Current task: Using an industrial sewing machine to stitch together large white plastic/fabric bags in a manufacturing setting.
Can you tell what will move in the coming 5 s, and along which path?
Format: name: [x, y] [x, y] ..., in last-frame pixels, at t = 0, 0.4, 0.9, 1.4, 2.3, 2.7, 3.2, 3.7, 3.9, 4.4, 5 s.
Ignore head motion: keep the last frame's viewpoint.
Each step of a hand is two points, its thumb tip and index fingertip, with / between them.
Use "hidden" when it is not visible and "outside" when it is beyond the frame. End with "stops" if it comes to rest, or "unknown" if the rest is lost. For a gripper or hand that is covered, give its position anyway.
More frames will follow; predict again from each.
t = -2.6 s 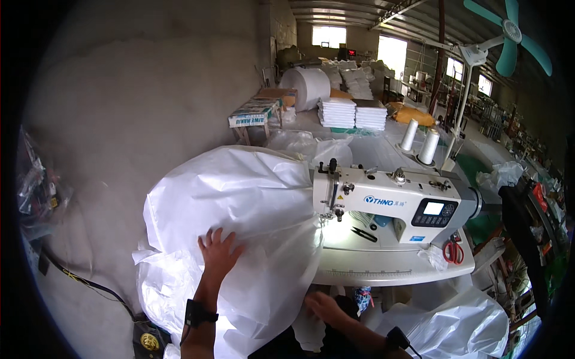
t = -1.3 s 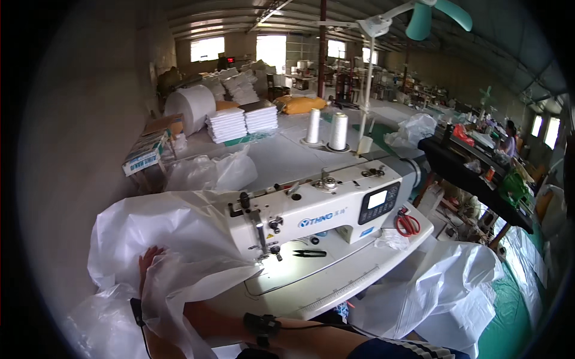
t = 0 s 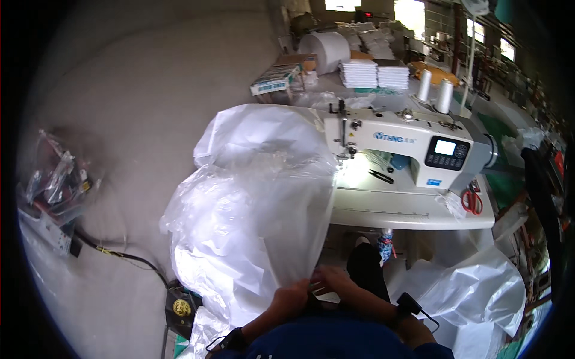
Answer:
large white bag with clear plastic liner: [253, 211] [249, 207] [245, 210] [248, 210] [266, 202] [259, 202] [263, 206] [260, 202] [261, 196] [266, 185] [266, 182]
left hand: [307, 294]/[306, 287] [268, 221]/[256, 213] [158, 166]/[160, 168] [166, 157]/[165, 151] [250, 185]/[246, 178] [302, 238]/[296, 234] [325, 263]/[321, 263] [275, 215]/[269, 203] [275, 205]/[270, 193] [283, 179]/[280, 171] [301, 180]/[300, 172]
right hand: [317, 271]/[310, 278] [317, 282]/[319, 286] [302, 184]/[299, 187] [254, 321]/[248, 324] [308, 305]/[305, 306] [320, 255]/[317, 253] [326, 243]/[327, 237] [327, 244]/[334, 224] [328, 232]/[335, 216] [336, 203]/[341, 190] [313, 256]/[326, 255]

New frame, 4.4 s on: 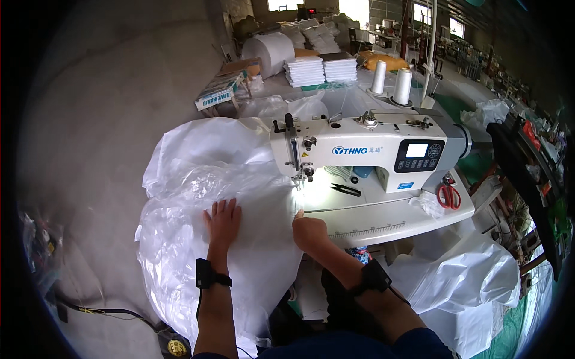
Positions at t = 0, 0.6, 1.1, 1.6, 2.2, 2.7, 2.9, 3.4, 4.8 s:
large white bag with clear plastic liner: [220, 220] [219, 221] [225, 255] [221, 264] [219, 248] [241, 202] [235, 230] [231, 242] [243, 270]
left hand: [238, 210]/[233, 200] [257, 210]/[254, 200] [221, 323]/[214, 318] [306, 321]/[302, 303] [140, 333]/[141, 335] [255, 270]/[251, 263] [270, 291]/[271, 289] [257, 269]/[255, 265] [337, 358]/[329, 332]
right hand: [301, 226]/[303, 211] [288, 290]/[302, 284] [324, 324]/[329, 324] [338, 327]/[346, 326] [335, 321]/[338, 296] [313, 316]/[306, 313] [323, 321]/[316, 317] [330, 323]/[323, 322] [348, 322]/[336, 315]

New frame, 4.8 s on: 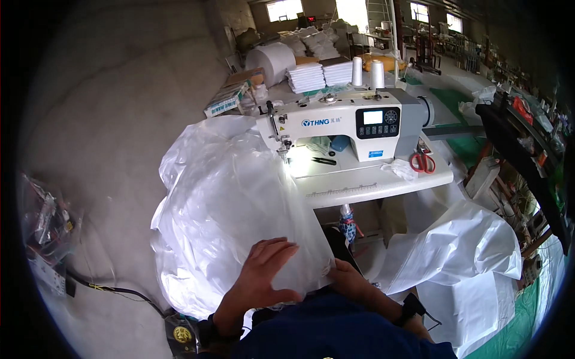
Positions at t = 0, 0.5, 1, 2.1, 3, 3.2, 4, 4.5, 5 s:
large white bag with clear plastic liner: [234, 215] [232, 219] [244, 222] [233, 214] [222, 195] [221, 191] [219, 176] [217, 170] [220, 168]
left hand: [304, 291]/[295, 261] [300, 291]/[286, 267] [330, 305]/[333, 275] [253, 285]/[249, 274] [182, 256]/[178, 247] [182, 244]/[171, 230] [208, 203]/[197, 187] [195, 200]/[193, 185] [268, 199]/[273, 187]
right hand: [324, 271]/[314, 265] [321, 272]/[312, 267] [320, 278]/[312, 272] [334, 274]/[332, 260] [298, 264]/[293, 245] [296, 250]/[293, 232] [292, 198]/[293, 186] [293, 184]/[290, 179] [294, 185]/[289, 179]

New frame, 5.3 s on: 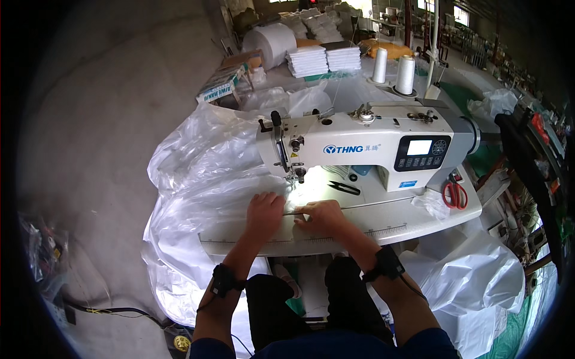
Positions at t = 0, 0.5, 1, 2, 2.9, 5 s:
large white bag with clear plastic liner: [208, 190] [208, 188] [206, 190] [202, 194] [202, 196] [211, 222]
left hand: [283, 208]/[282, 204] [291, 206]/[292, 200] [290, 198]/[288, 193] [286, 200]/[286, 195] [285, 197]/[292, 189] [152, 238]/[154, 241]
right hand: [299, 220]/[297, 211] [296, 199]/[297, 198] [298, 198]/[302, 198] [300, 195]/[307, 206] [309, 201]/[299, 193] [308, 296]/[291, 298]

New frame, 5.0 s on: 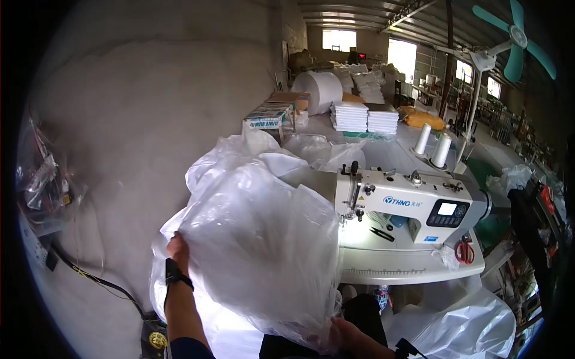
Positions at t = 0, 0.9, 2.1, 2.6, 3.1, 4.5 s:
large white bag with clear plastic liner: [256, 238] [251, 262] [256, 267] [254, 270] [258, 279] [255, 269]
left hand: [181, 233]/[181, 237] [271, 248]/[263, 233] [298, 319]/[297, 317] outside [284, 292]/[280, 293] [251, 250]/[242, 241]
right hand: [336, 318]/[315, 320] [310, 344]/[310, 347] [324, 297]/[324, 295] [324, 299]/[323, 296] [332, 304]/[333, 293] [320, 305]/[313, 312]

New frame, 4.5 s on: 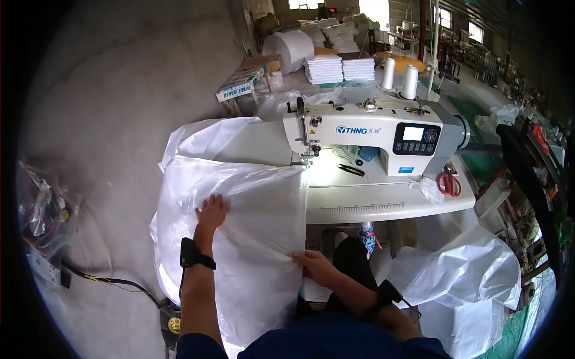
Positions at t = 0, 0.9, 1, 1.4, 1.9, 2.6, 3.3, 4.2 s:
left hand: [228, 208]/[219, 201] [280, 213]/[272, 210] [294, 224]/[287, 224] [276, 217]/[276, 220] [272, 208]/[273, 210] [250, 207]/[244, 197] [291, 232]/[288, 230] [297, 246]/[296, 245]
right hand: [297, 250]/[292, 259] [302, 230]/[300, 234] [301, 231]/[299, 236] [305, 223]/[309, 222] [293, 220]/[297, 224] [297, 224]/[297, 226] [306, 227]/[306, 224] [308, 235]/[310, 235]

